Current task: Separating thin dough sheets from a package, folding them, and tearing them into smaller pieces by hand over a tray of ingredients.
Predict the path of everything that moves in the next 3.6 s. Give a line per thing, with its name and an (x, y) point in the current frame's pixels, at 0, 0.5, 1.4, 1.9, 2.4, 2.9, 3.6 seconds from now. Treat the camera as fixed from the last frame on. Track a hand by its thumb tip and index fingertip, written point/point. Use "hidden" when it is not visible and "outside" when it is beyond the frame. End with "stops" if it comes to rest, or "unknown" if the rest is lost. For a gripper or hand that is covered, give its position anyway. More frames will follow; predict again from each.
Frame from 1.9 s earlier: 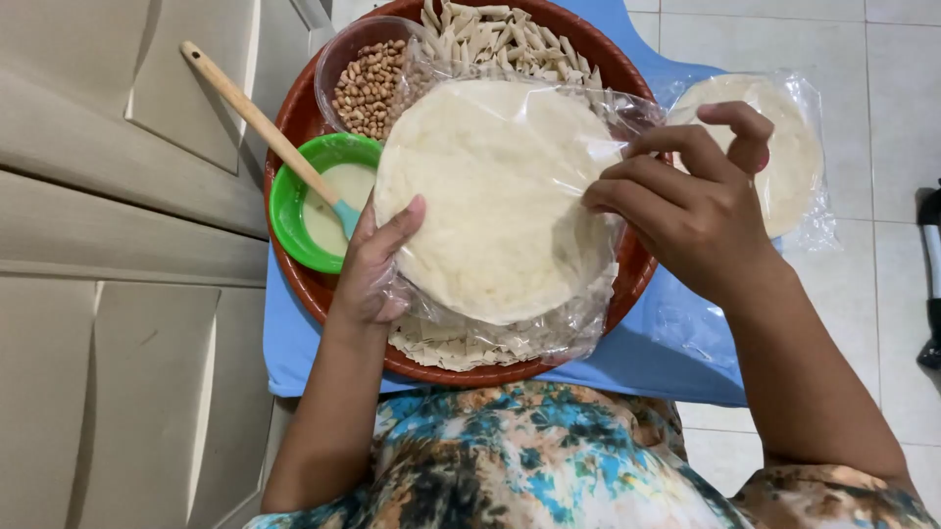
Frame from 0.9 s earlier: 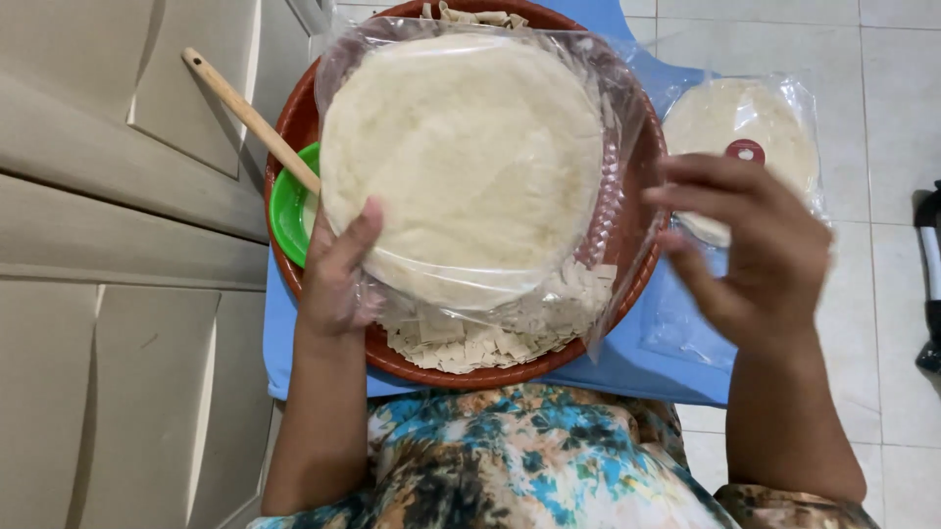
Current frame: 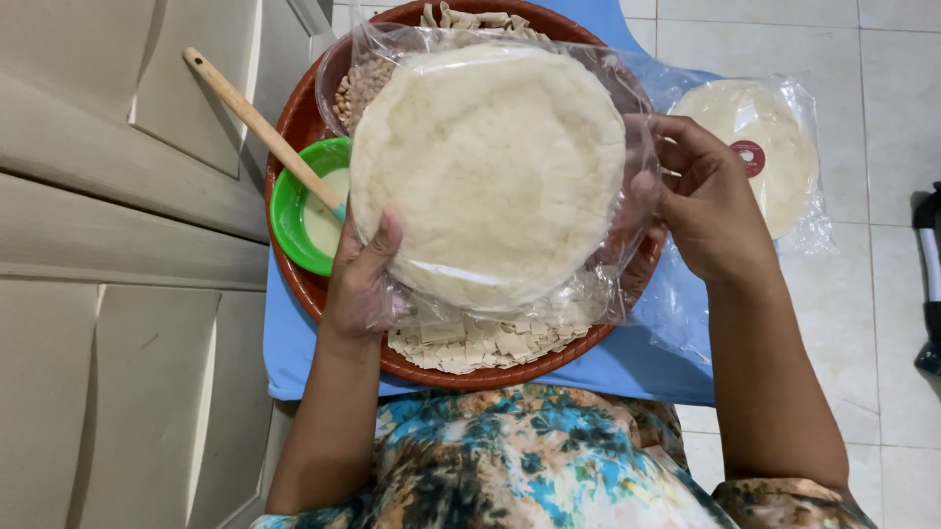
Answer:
stack of round dough sheets: (487, 176) (542, 183) (620, 222) (767, 115) (597, 209) (585, 188) (565, 192)
clear plastic bag: (503, 176) (542, 191) (515, 205) (247, 151) (211, 169) (218, 166) (455, 177)
left hand: (391, 215)/(388, 162) (440, 273)/(427, 162) (388, 210)/(402, 138) (150, 249)/(49, 144) (123, 294)/(9, 194) (118, 298)/outside (341, 249)/(299, 134)
right hand: (630, 176)/(630, 125) (613, 153)/(614, 151) (712, 201)/(723, 213) (842, 135)/(887, 103) (629, 240)/(613, 229) (580, 225)/(572, 222) (814, 124)/(872, 115)

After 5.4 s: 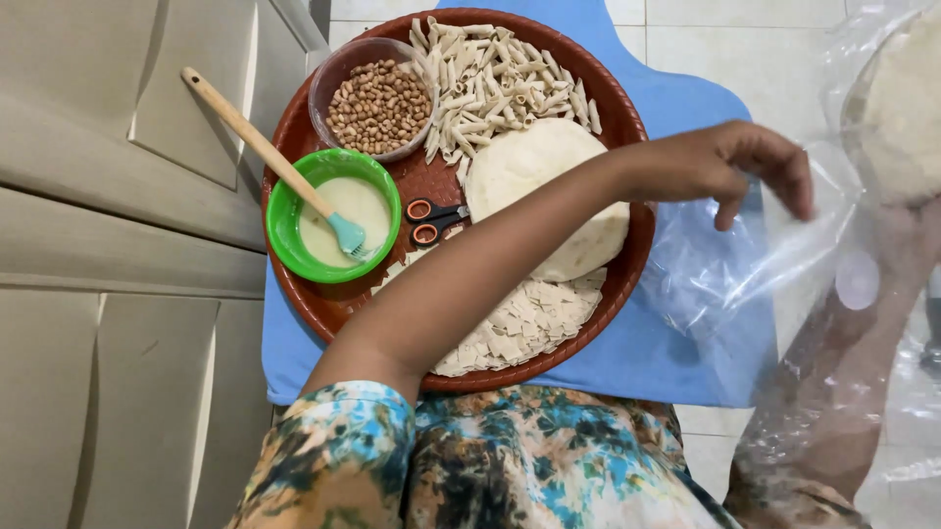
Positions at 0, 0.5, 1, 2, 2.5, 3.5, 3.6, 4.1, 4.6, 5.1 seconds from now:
stack of round dough sheets: (544, 191) (544, 191) (544, 191) (544, 191) (543, 199) (538, 198) (535, 196) (503, 136) (396, 109) (349, 117)
sealed dough packet with red label: hidden hidden (880, 243) (736, 236) stops
pile of cut dough squares: (507, 320) (507, 320) (507, 320) (507, 320) (507, 320) (507, 320) (507, 320) (507, 320) (507, 320) (483, 302)
left hand: (725, 207)/(794, 208) (716, 171)/(731, 170) (680, 360)/(691, 294) (481, 195)/(488, 205) (467, 210)/(468, 172) (495, 189)/(484, 167) (501, 190)/(487, 165) (484, 150)/(450, 106) (368, 139)/(307, 79) (306, 143)/(245, 91)

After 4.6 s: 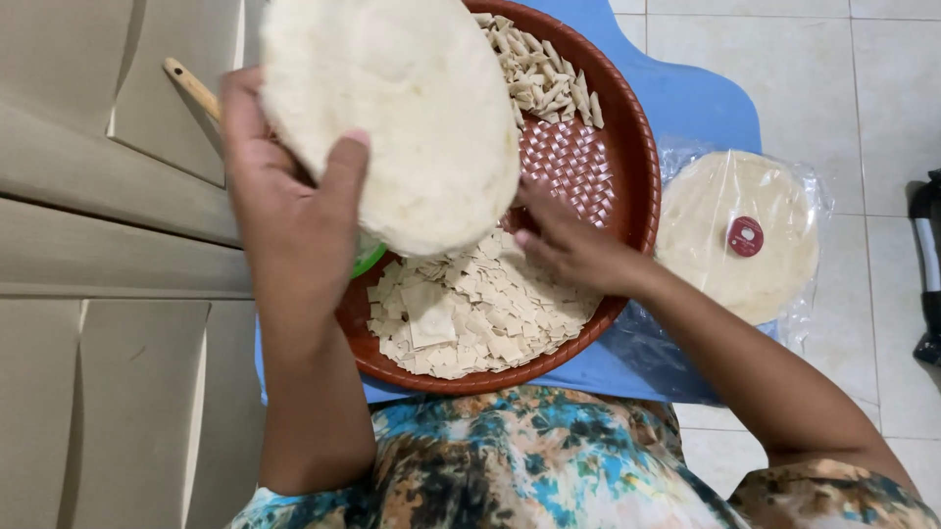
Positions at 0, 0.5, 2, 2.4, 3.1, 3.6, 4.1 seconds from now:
stack of round dough sheets: (391, 110) (346, 118) (335, 125) (353, 123) (365, 132) (368, 132) (336, 122)
pile of cut dough squares: (482, 306) (476, 303) (459, 309) (457, 310) (457, 310) (452, 309) (464, 310)
left hand: (362, 140)/(295, 76) (296, 144)/(229, 90) (282, 160)/(215, 108) (303, 155)/(238, 108) (320, 161)/(258, 110) (326, 163)/(259, 110) (286, 156)/(210, 100)
right hand: (516, 237)/(508, 182) (511, 226)/(499, 217) (475, 297)/(452, 236) (454, 322)/(435, 257) (549, 295)/(546, 261) (530, 295)/(527, 274) (493, 195)/(459, 164)

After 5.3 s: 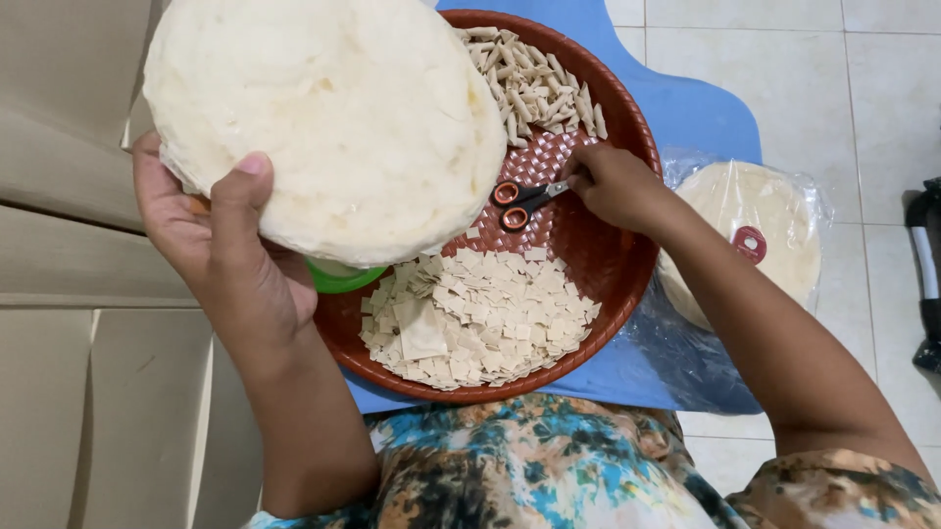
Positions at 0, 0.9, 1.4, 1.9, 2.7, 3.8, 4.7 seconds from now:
stack of round dough sheets: (325, 118) (324, 125) (325, 124) (344, 121) (534, 137) (519, 162) (582, 157)
black and orange scissors: (532, 198) (540, 194) (529, 200) (419, 281) (393, 296) stops
left hand: (253, 162)/(189, 114) (260, 170)/(197, 116) (263, 167)/(194, 114) (284, 161)/(214, 113) (521, 168)/(483, 112) (509, 182)/(481, 125) (576, 229)/(566, 179)
right hand: (575, 181)/(567, 184) (468, 244)/(451, 235) (570, 186)/(563, 183) (436, 270)/(422, 234) (596, 221)/(579, 183) (542, 308)/(533, 297) (585, 183)/(610, 135)

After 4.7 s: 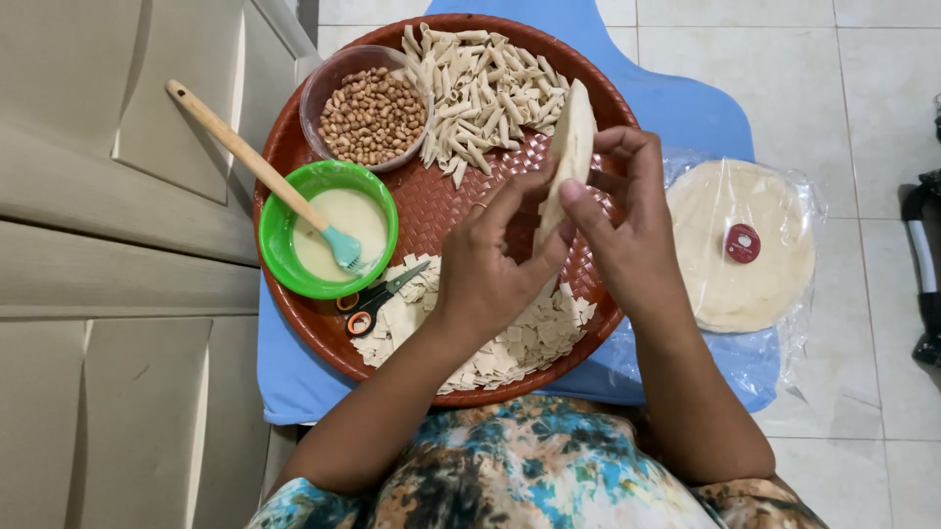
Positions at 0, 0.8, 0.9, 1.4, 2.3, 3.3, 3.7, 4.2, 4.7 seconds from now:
stack of round dough sheets: (568, 159) (574, 174) (575, 175) (575, 178) (588, 179) (593, 164) (592, 164) (599, 164) (603, 161)
left hand: (562, 231)/(553, 181) (563, 230)/(564, 177) (562, 229)/(566, 173) (562, 215)/(569, 159) (582, 230)/(583, 166) (582, 231)/(613, 193) (579, 227)/(606, 196) (611, 210)/(581, 149) (609, 175)/(584, 106)
right hand: (571, 184)/(595, 136) (567, 205)/(602, 142) (562, 214)/(605, 142) (561, 234)/(596, 153) (617, 210)/(632, 151) (619, 193)/(617, 187) (629, 195)/(622, 174) (623, 177)/(645, 142) (612, 169)/(619, 125)

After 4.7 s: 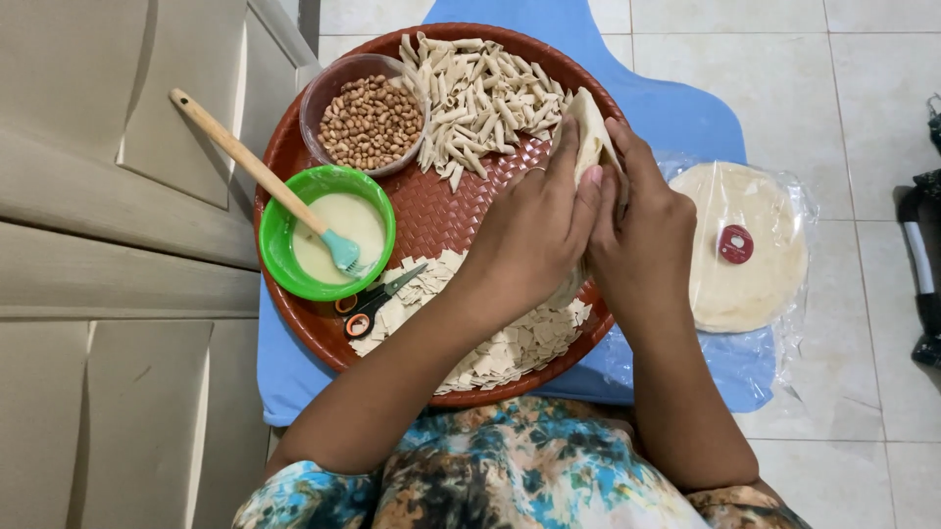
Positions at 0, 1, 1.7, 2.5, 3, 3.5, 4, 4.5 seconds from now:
stack of round dough sheets: (593, 162) (586, 169) (591, 168) (586, 134) (583, 130) (584, 129) (592, 128) (592, 124)
left hand: (598, 175)/(574, 109) (586, 180)/(570, 111) (597, 172)/(584, 146) (587, 165)/(576, 101) (589, 174)/(574, 109) (588, 174)/(576, 119) (599, 160)/(582, 110) (594, 175)/(586, 120)
right hand: (601, 170)/(608, 127) (611, 155)/(598, 128) (618, 156)/(597, 120) (592, 161)/(604, 117) (609, 156)/(609, 133) stops

